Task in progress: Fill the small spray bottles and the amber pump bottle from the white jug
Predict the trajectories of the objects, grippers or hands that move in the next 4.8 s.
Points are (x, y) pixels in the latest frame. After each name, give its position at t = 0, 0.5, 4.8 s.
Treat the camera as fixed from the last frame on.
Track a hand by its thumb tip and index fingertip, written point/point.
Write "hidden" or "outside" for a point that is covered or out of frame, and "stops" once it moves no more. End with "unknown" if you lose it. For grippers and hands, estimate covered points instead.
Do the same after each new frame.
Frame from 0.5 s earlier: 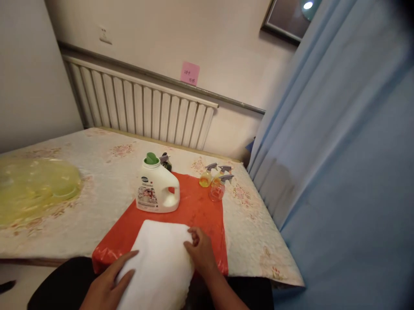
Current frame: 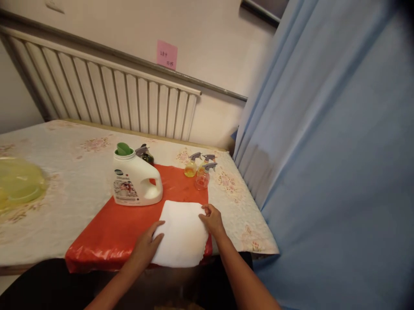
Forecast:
white folded towel: (181, 233) (188, 235) (113, 220)
left hand: (161, 232)/(163, 222) (164, 239)/(168, 228) (128, 201)/(142, 200)
right hand: (202, 215)/(201, 209) (204, 211)/(206, 211) (163, 192)/(170, 188)

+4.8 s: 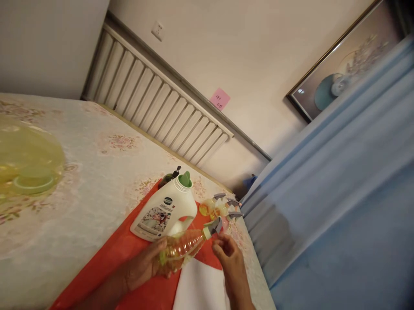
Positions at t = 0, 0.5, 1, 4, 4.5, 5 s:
white jug with green spout: (166, 211) (166, 211) (166, 211) (166, 211) (165, 212) (154, 200)
ribbed clear yellow spray bottle: (181, 248) (182, 259) (181, 278) hidden (176, 268) (176, 269)
grey trigger spray head: (214, 227) (216, 228) (206, 232) (194, 244) (187, 248) (187, 248)
left hand: (169, 238)/(181, 241) (177, 245)/(195, 242) (180, 271)/(197, 251) unknown
right hand: (215, 242)/(217, 237) (209, 238)/(212, 224) (206, 248)/(210, 225) (202, 244)/(202, 239) (183, 220)/(183, 210) (171, 203)/(176, 199)

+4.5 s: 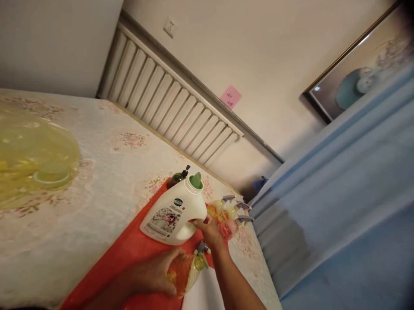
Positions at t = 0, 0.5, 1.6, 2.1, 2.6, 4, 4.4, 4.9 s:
white jug with green spout: (175, 213) (165, 200) (248, 274) (245, 281) (245, 283) (251, 287) stops
ribbed clear yellow spray bottle: (185, 272) (185, 273) (178, 249) (179, 249) hidden (179, 249) stops
left hand: (172, 295)/(187, 259) (172, 297)/(185, 264) (171, 265)/(180, 235) (177, 263)/(181, 230) unknown
right hand: (193, 222)/(193, 212) (181, 204)/(186, 200) (261, 261)/(262, 257) (267, 270)/(250, 254) (265, 272)/(247, 256) (261, 268)/(245, 252) (260, 266)/(244, 250) (260, 264)/(244, 249)

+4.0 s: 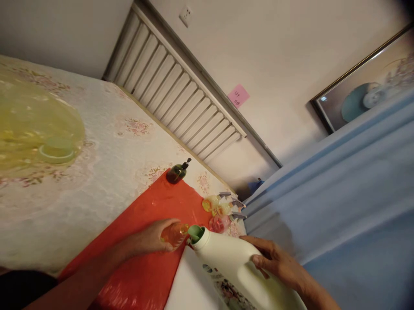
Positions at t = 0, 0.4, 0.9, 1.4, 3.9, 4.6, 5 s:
right hand: (251, 258)/(236, 243) (251, 256)/(236, 241) (250, 254)/(236, 241) (250, 254)/(237, 240) (251, 250)/(237, 238) stops

